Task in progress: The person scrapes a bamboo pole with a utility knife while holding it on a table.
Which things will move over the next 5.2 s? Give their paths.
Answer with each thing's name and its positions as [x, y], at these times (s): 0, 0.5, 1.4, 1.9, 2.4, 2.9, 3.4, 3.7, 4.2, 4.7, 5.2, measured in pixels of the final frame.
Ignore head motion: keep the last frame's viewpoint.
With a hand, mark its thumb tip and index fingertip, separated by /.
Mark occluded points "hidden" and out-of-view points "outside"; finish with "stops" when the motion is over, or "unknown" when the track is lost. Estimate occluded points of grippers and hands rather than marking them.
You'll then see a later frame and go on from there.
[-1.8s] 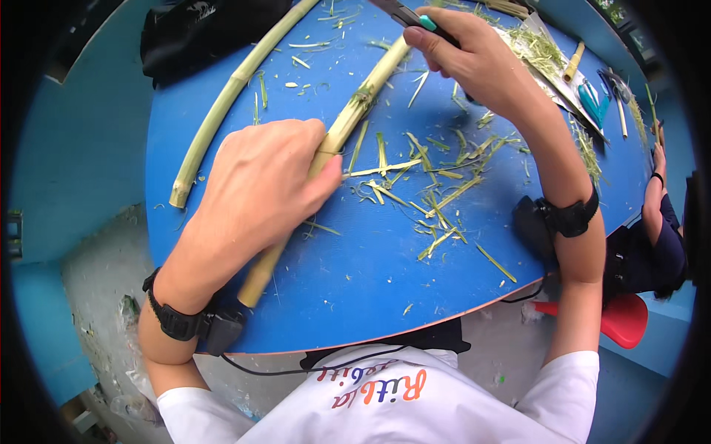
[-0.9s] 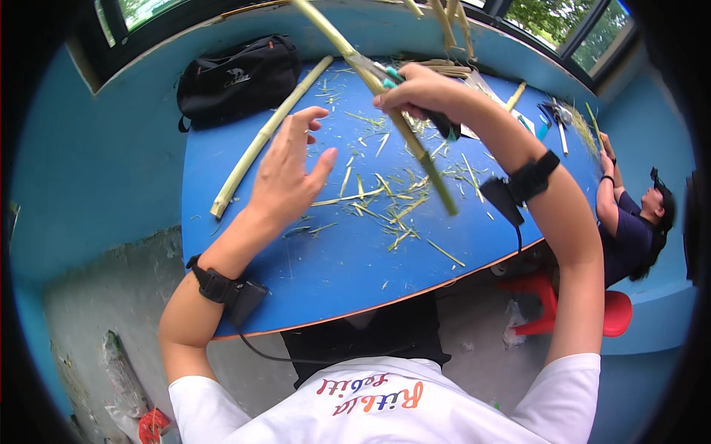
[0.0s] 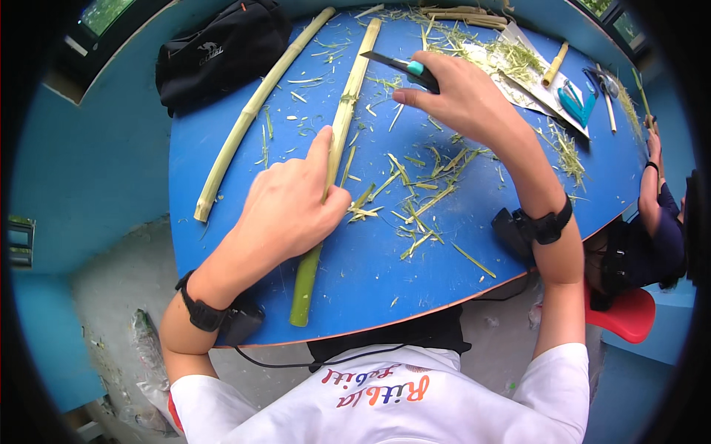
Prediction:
straight bamboo pole with a green end: [334, 155] [321, 144] [342, 166] [332, 159] [339, 159] [339, 161] [335, 155] [346, 163] [359, 141] [360, 148] [353, 151]
teal and black utility knife: [420, 72] [397, 95] [389, 126] [376, 116] [395, 112] [389, 105] [380, 117] [391, 127] [403, 101] [401, 106] [397, 116]
left hand: [333, 186]/[324, 128] [322, 155]/[311, 141] [352, 168]/[315, 179] [342, 164]/[312, 173] [350, 162]/[311, 174] [348, 165]/[319, 171] [345, 164]/[311, 177] [356, 169]/[327, 180] [371, 155]/[344, 165] [379, 162]/[351, 168] [370, 165]/[342, 173]
right hand: [401, 98]/[431, 92] [381, 110]/[405, 103] [377, 140]/[410, 138] [368, 130]/[394, 123] [384, 128]/[413, 122] [379, 119]/[407, 116] [371, 132]/[397, 123] [379, 143]/[403, 130] [395, 114]/[418, 111] [398, 117]/[417, 110] [399, 130]/[414, 126]

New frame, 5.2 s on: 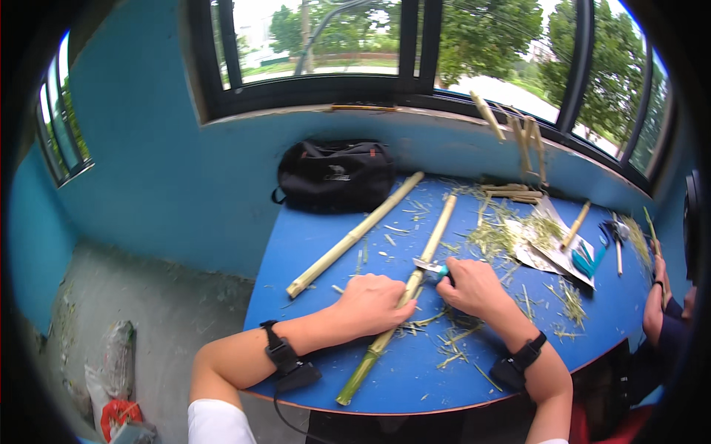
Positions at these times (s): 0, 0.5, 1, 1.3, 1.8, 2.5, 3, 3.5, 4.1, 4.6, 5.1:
teal and black utility knife: [447, 271] [441, 270] [438, 275] [436, 278] [437, 280] [443, 280] [441, 265] [443, 268] [437, 268] [452, 270] [460, 254]
left hand: [419, 304]/[394, 305] [407, 307]/[378, 309] [405, 310]/[377, 309] [404, 309]/[378, 310] [404, 305]/[379, 309] [409, 304]/[383, 309] [408, 299]/[383, 300] [410, 300]/[385, 302] [414, 294]/[390, 295] [422, 300]/[396, 303] [415, 303]/[395, 306]
right hand: [446, 282]/[457, 281] [443, 280]/[445, 280] [443, 284]/[443, 283] [441, 288]/[444, 282] [430, 289]/[446, 290] [445, 288]/[455, 286] [446, 273]/[456, 271] [450, 277]/[456, 276] [448, 273]/[453, 273] [459, 275]/[465, 275] [466, 265]/[474, 262]

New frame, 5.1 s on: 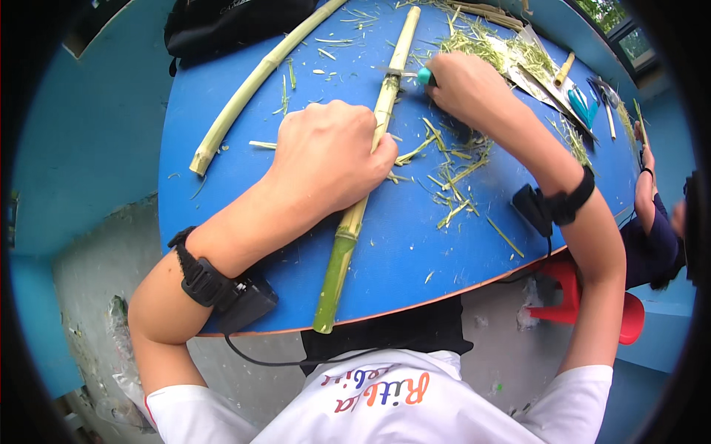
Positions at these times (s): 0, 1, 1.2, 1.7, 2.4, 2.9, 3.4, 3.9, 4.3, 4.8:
straight bamboo pole with a green end: [378, 128] [371, 134] [371, 138] [358, 124] [375, 126] [368, 120] [369, 126] [366, 130] [375, 129] [374, 126]
teal and black utility knife: [428, 77] [423, 102] [419, 99] [390, 71] [404, 79] [415, 84] [434, 83] [430, 85] [428, 92] [418, 85]
left hand: [382, 139]/[355, 147] [380, 149]/[342, 159] [382, 148]/[343, 153] [375, 127]/[331, 137] [389, 139]/[347, 143] [381, 132]/[343, 135] [377, 135]/[346, 138] [377, 150]/[338, 155] [387, 135]/[347, 142] [383, 139]/[350, 146]
right hand: [438, 89]/[447, 86] [440, 108]/[445, 107] [434, 107]/[442, 103] [409, 83]/[408, 78] [421, 87]/[423, 85] [432, 94]/[433, 92] [447, 93]/[453, 89] [434, 94]/[445, 95] [433, 101]/[447, 100] [427, 95]/[440, 95]

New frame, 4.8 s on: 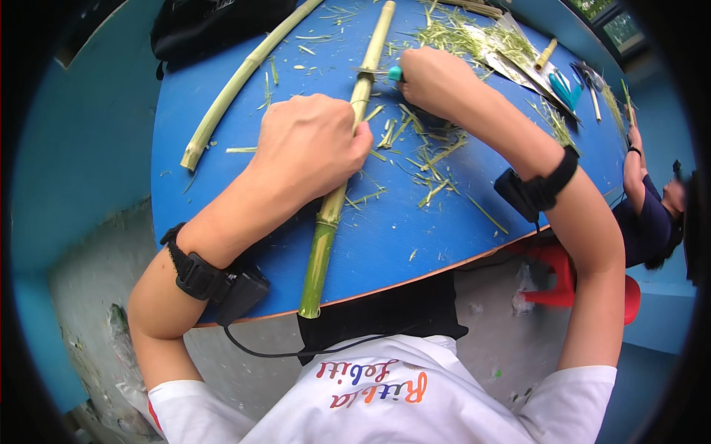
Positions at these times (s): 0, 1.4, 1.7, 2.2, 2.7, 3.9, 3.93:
teal and black utility knife: [399, 74] [397, 86] [411, 88] [392, 66] [396, 80] [393, 66] [390, 66]
left hand: [365, 125]/[334, 134] [382, 127]/[333, 131] [372, 143]/[334, 143] [368, 138]/[332, 145] [361, 128]/[327, 133] [365, 142]/[329, 147] [366, 142]/[330, 147]
right hand: [407, 84]/[420, 83] [415, 95]/[422, 92] [420, 98]/[431, 96] [430, 51]/[435, 55] [413, 88]/[417, 88] [414, 75]/[413, 71] [414, 75]/[414, 72]

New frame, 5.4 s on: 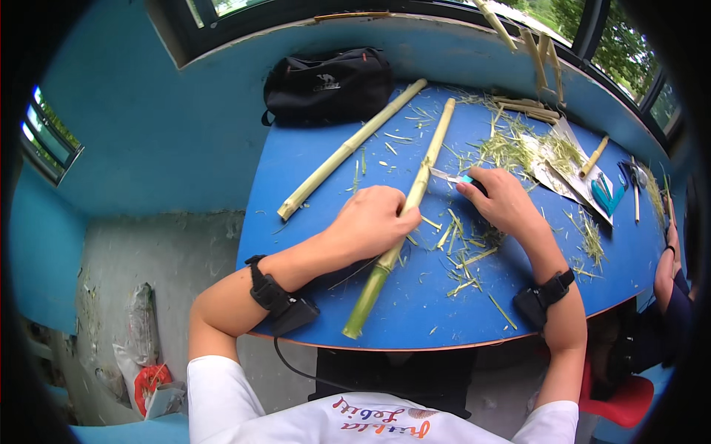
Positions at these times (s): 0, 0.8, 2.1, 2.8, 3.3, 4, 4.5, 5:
straight bamboo pole with a green end: [412, 202] [411, 199] [402, 185] [401, 194] [414, 189] [395, 185] [402, 191] [413, 204]
teal and black utility knife: [470, 182] [461, 182] [452, 160] [452, 181] [459, 160] [474, 146] [458, 173] [477, 170]
left hand: [417, 213]/[396, 225] [415, 205]/[395, 217] [401, 192]/[386, 211] [406, 198]/[386, 219] [422, 203]/[397, 208] [403, 199]/[384, 211] [408, 200]/[387, 222] [417, 216]/[384, 226]
right hand: [460, 187]/[475, 188] [449, 187]/[468, 196] [443, 164]/[459, 168] [443, 191]/[461, 187] [466, 169]/[471, 169] [482, 157]/[483, 153] [460, 183]/[467, 181] [468, 173]/[484, 177]

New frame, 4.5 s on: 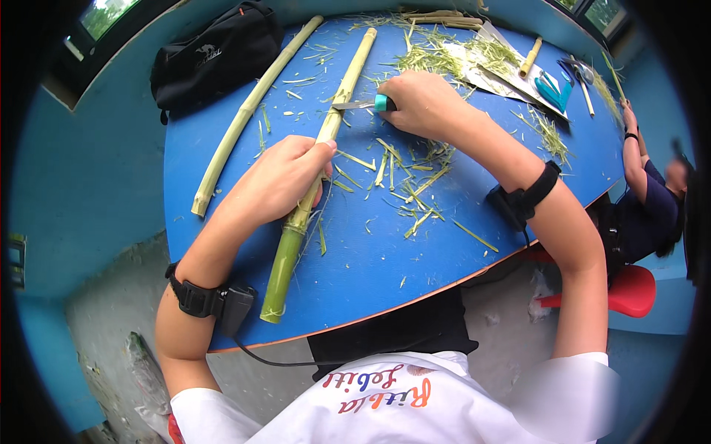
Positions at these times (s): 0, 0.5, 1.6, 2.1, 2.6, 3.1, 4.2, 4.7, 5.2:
straight bamboo pole with a green end: [325, 140] [343, 149] [359, 145] [362, 142] [364, 153] [360, 152] [359, 153] stops
teal and black utility knife: [384, 103] [405, 94] [398, 101] [428, 74] [400, 122] [394, 122] [406, 106] [410, 97] [400, 109]
left hand: [335, 147]/[320, 178] [351, 161]/[319, 184] [374, 154]/[344, 174] [375, 160]/[343, 178] [379, 169]/[347, 189] [375, 165]/[343, 187] [369, 164]/[336, 185] [368, 166]/[334, 188] [365, 169]/[330, 192]
right hand: [390, 112]/[398, 108] [396, 100]/[415, 100] [408, 109]/[417, 106] [436, 87]/[443, 88] [402, 133]/[406, 131] [381, 134]/[408, 130] [389, 118]/[415, 114] [393, 110]/[423, 111] [386, 123]/[412, 117]

